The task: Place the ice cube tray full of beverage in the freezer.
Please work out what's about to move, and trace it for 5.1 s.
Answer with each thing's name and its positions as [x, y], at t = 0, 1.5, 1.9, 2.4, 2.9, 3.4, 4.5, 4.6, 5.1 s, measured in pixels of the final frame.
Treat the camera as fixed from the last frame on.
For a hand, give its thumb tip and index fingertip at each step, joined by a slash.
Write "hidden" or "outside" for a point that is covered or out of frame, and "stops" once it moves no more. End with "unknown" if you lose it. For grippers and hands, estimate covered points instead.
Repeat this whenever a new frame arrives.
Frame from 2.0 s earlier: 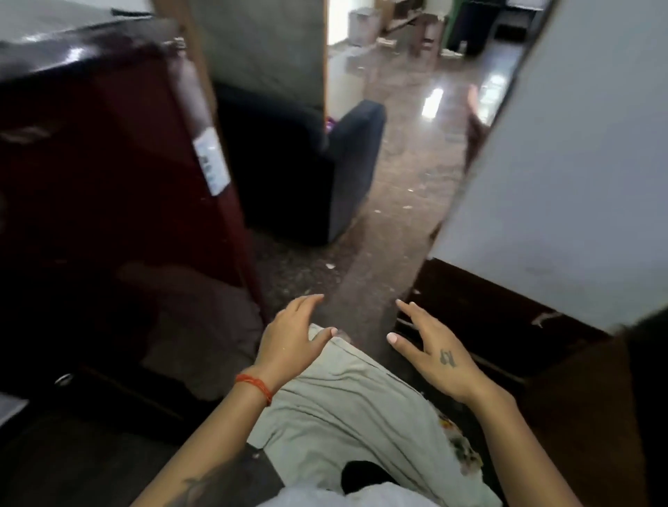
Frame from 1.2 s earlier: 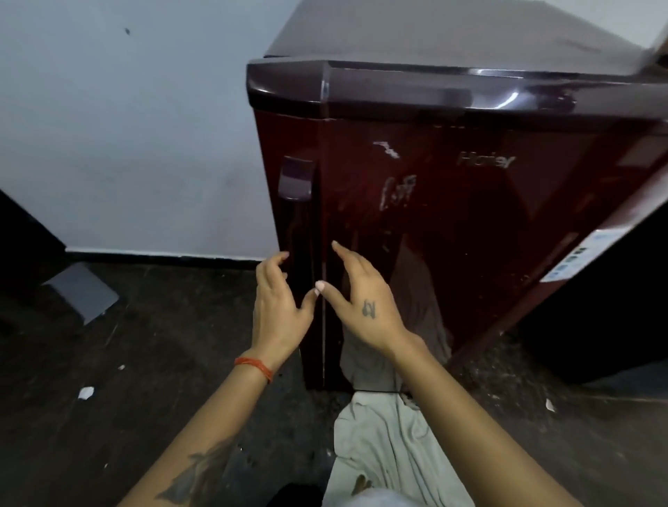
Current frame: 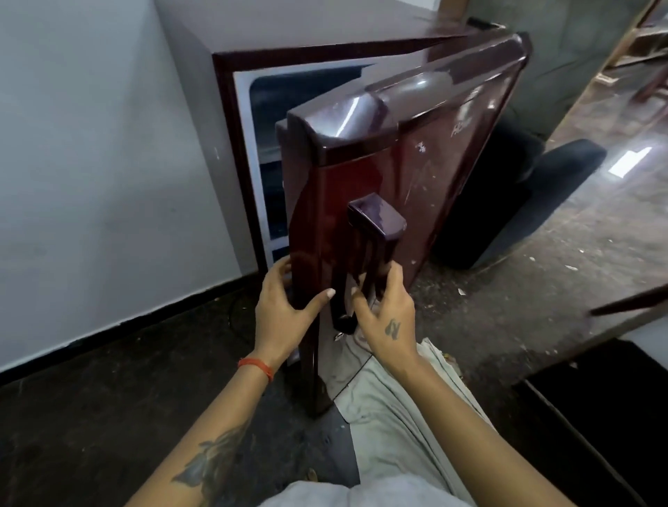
maroon refrigerator door: [402, 188] [589, 236] [586, 209] [588, 194] [652, 223] stops
left hand: [334, 290]/[298, 254] outside outside outside outside outside unknown
right hand: [354, 289]/[369, 270] [659, 373]/outside [665, 310]/outside outside outside unknown

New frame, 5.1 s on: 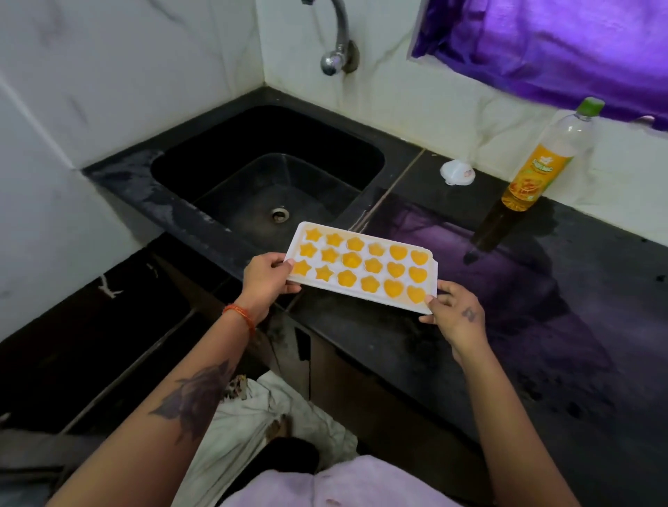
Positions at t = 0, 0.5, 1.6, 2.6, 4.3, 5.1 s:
white ice cube tray with orange beverage: [362, 267] [175, 315] hidden hidden hidden hidden
left hand: [290, 260]/[292, 260] [86, 343]/[96, 335] unknown
right hand: [426, 296]/[432, 281] [277, 304]/[278, 284] outside unknown

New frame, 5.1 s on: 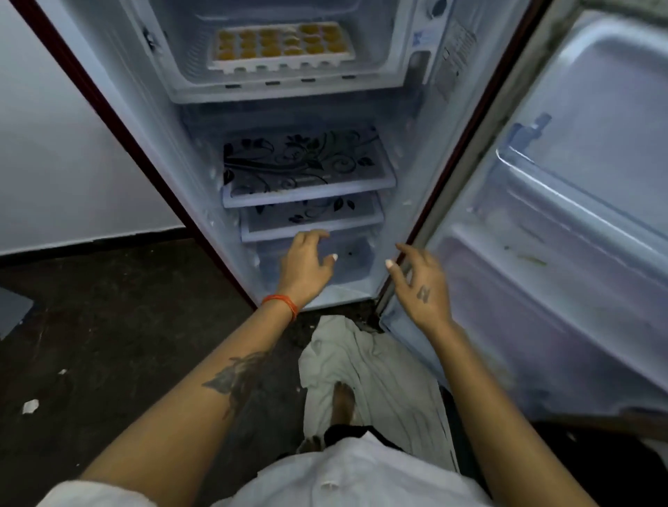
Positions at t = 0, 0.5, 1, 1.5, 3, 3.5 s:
maroon refrigerator door: [564, 230] [564, 230] [595, 254] [601, 284] [366, 177] [358, 149]
left hand: [334, 254]/[326, 234] [456, 373]/[460, 320] [622, 383]/outside outside [220, 404]/[184, 330] [165, 248]/[165, 249]
right hand: [389, 262]/[399, 245] [517, 410]/[555, 377] outside outside [240, 401]/[262, 386] [180, 277]/[214, 254]

